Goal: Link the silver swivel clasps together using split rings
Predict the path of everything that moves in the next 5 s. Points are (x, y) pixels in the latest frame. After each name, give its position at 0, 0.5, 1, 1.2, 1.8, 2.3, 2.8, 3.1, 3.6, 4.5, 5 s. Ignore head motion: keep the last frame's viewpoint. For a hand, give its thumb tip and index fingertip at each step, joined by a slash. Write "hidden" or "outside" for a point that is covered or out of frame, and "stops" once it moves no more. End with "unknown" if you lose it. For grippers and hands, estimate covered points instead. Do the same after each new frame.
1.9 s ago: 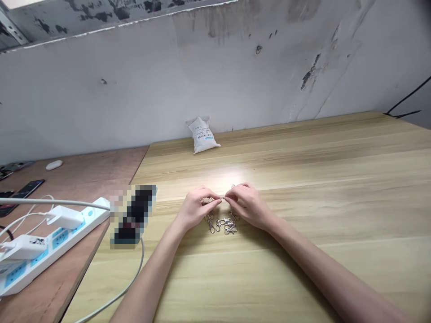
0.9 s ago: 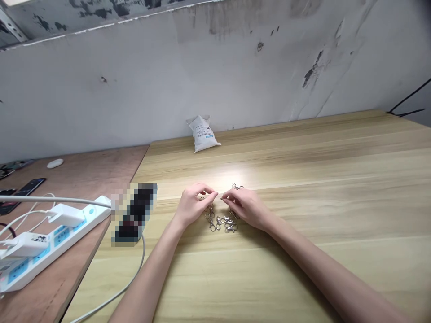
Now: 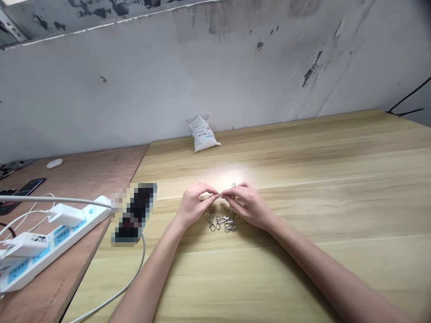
right hand: (225, 198)/(221, 197) (227, 197)/(221, 197) (224, 198)/(222, 193) (224, 196)/(222, 195) (225, 200)/(221, 200) (228, 194)/(226, 201) (229, 194)/(227, 196) (228, 192)/(229, 194) (231, 195)/(230, 197) (231, 197)/(231, 198) (227, 201)/(222, 201)

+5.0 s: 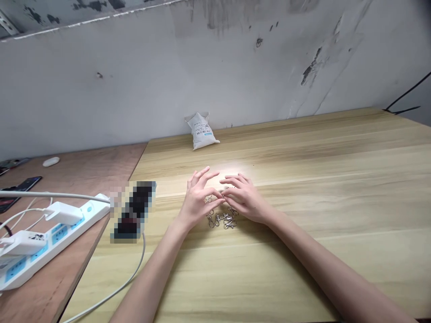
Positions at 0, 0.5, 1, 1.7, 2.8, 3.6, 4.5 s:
left hand: (222, 198)/(220, 199) (217, 199)/(222, 201) (217, 194)/(217, 198) (215, 191)/(217, 194) (215, 192)/(217, 194) (220, 195)/(223, 192) (210, 190)/(210, 192)

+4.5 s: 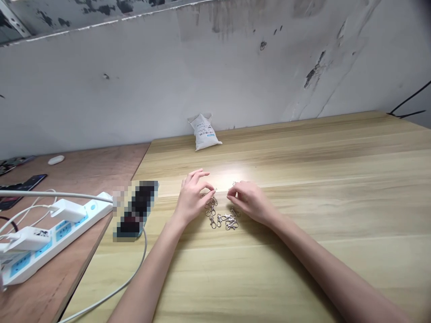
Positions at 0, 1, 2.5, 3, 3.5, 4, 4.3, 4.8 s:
silver swivel clasp: (228, 196) (219, 194) (225, 194) (222, 190) (221, 192) (222, 194) (222, 193) (226, 185)
left hand: (212, 191)/(212, 193) (211, 191)/(211, 192) (222, 195)/(221, 196) (221, 191)/(221, 192) (220, 194)/(220, 188) (218, 195)/(218, 196) (215, 193)/(215, 196) (203, 187)/(206, 186)
right hand: (229, 197)/(230, 200) (222, 194)/(222, 197) (228, 193)/(228, 193) (224, 192)/(221, 192) (224, 196)/(223, 196) (224, 197)/(223, 198) (226, 195)/(226, 198) (230, 184)/(229, 186)

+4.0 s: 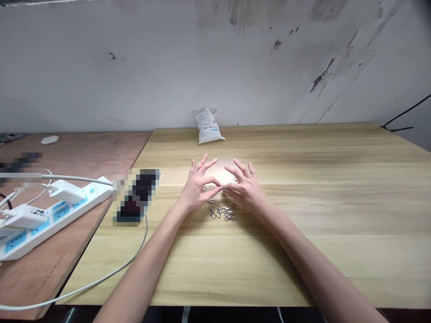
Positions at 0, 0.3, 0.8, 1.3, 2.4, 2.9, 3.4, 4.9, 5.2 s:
silver swivel clasp: (223, 187) (224, 186) (227, 179) stops
left hand: (220, 187)/(219, 189) (217, 186)/(216, 188) (205, 179)/(207, 178) (210, 187)/(210, 187) (213, 190)/(212, 189) (213, 189)/(212, 188) (213, 188)/(213, 188) stops
right hand: (225, 190)/(224, 191) (227, 188)/(226, 192) (231, 178)/(230, 180) (236, 187)/(235, 186) (242, 179)/(239, 182) (244, 185)/(245, 189) (245, 188)/(246, 193) (232, 185)/(230, 187) (234, 192)/(237, 194)

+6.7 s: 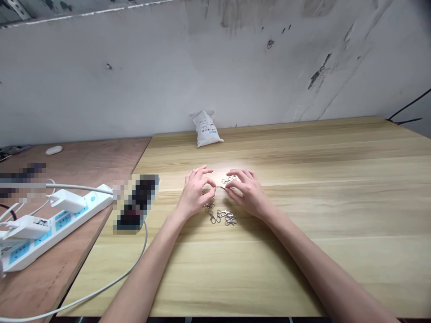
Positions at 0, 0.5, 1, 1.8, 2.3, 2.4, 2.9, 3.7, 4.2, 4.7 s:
left hand: (213, 188)/(215, 189) (215, 189)/(216, 190) (215, 190)/(217, 190) (217, 195)/(217, 198) (217, 193)/(216, 195) (216, 189)/(216, 191) (214, 187)/(216, 189) stops
right hand: (228, 187)/(227, 190) (227, 189)/(227, 191) (227, 190)/(227, 192) (226, 192)/(229, 196) (227, 191)/(228, 194) (226, 191)/(228, 194) (226, 190)/(227, 193) (226, 190)/(228, 193) (227, 189)/(227, 193) (221, 194)/(221, 196)

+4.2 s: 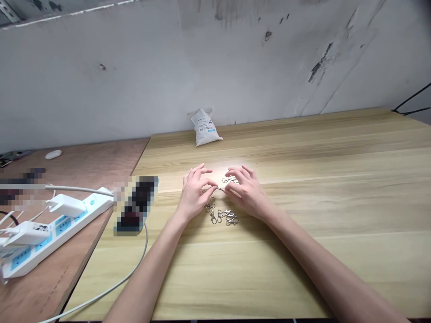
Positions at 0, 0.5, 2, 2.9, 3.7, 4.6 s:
right hand: (227, 189)/(227, 193) (221, 194)/(221, 196) (224, 185)/(223, 184) stops

